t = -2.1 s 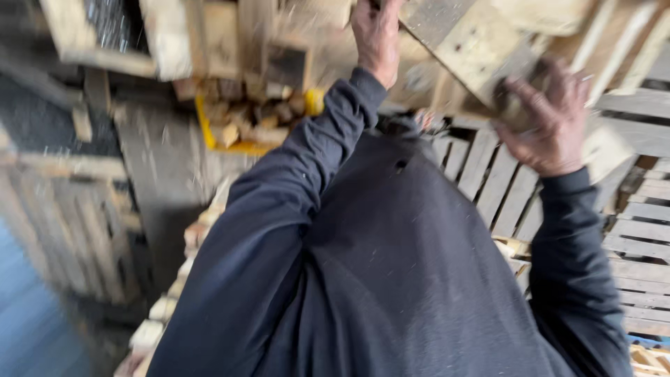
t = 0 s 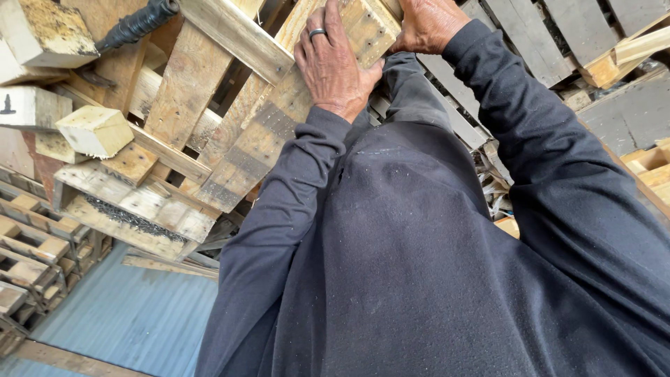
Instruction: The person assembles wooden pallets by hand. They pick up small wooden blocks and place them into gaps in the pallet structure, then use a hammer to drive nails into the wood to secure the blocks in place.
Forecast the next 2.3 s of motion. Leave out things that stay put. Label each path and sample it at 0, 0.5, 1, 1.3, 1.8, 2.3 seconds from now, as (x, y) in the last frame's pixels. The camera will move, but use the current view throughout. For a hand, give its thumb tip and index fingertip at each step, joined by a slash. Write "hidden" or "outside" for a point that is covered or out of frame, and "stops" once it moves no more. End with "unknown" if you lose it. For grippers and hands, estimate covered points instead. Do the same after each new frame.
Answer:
left hand: (381, 60)/outside (383, 62)/outside (388, 61)/outside (383, 62)/outside (377, 58)/outside (399, 38)/outside
right hand: (386, 51)/(389, 2) (387, 56)/(391, 4) (387, 53)/(386, 3) (388, 50)/(401, 16) (382, 51)/(401, 20) (398, 15)/outside

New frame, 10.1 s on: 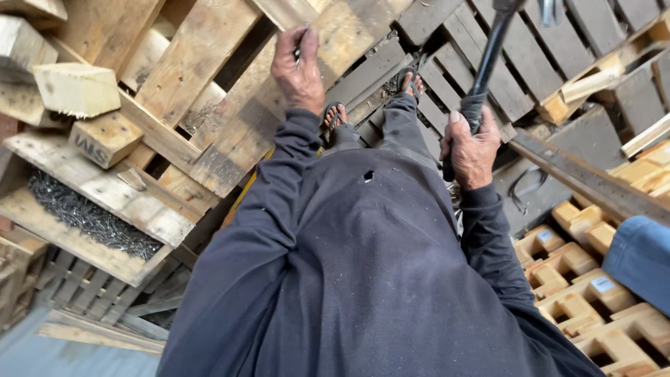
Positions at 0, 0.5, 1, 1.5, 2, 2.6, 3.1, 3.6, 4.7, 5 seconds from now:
claw hammer with black handle: (483, 79) (474, 59) (478, 48) (508, 28) (498, 47) (495, 44) (470, 49) (669, 36) (458, 22) outside
handful of steel nails: (297, 52) (346, 21) outside outside hidden hidden outside hidden hidden hidden
right hand: (453, 113)/(459, 112) (449, 115)/(457, 107) (458, 110)/(465, 103) (489, 81)/(492, 91) (468, 100)/(464, 106) (467, 96)/(463, 99) (455, 97)/(456, 100) (616, 62)/(571, 53) (503, 59)/(497, 72) outside

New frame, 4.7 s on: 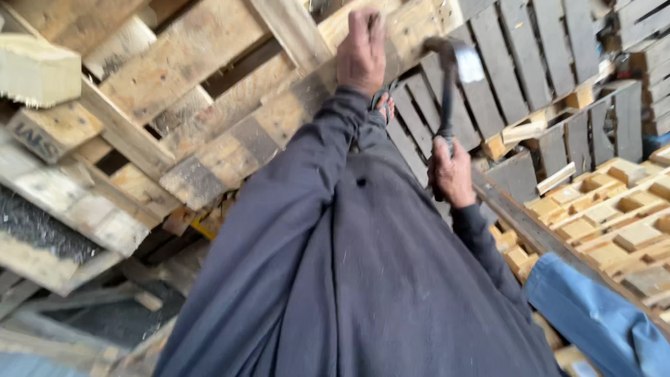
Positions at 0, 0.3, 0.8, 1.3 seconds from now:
claw hammer with black handle: (447, 113) (647, 163) (453, 98) (430, 106)
right hand: (470, 134)/(463, 142) outside/(628, 179) (440, 130)/(438, 136) (422, 140)/(418, 142)

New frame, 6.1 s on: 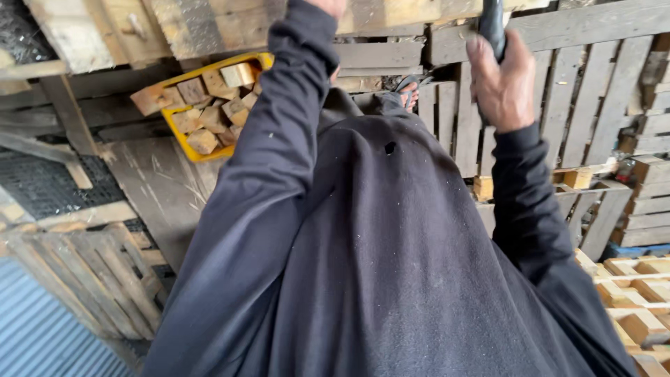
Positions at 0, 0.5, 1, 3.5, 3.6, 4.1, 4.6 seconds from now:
claw hammer with black handle: (492, 16) (363, 13) hidden outside outside outside outside
handful of steel nails: hidden hidden hidden hidden hidden outside (262, 19)
right hand: (474, 45)/(479, 52) (373, 65)/(388, 57) (428, 28)/(426, 33) (362, 17)/outside (366, 47)/(383, 4) outside outside

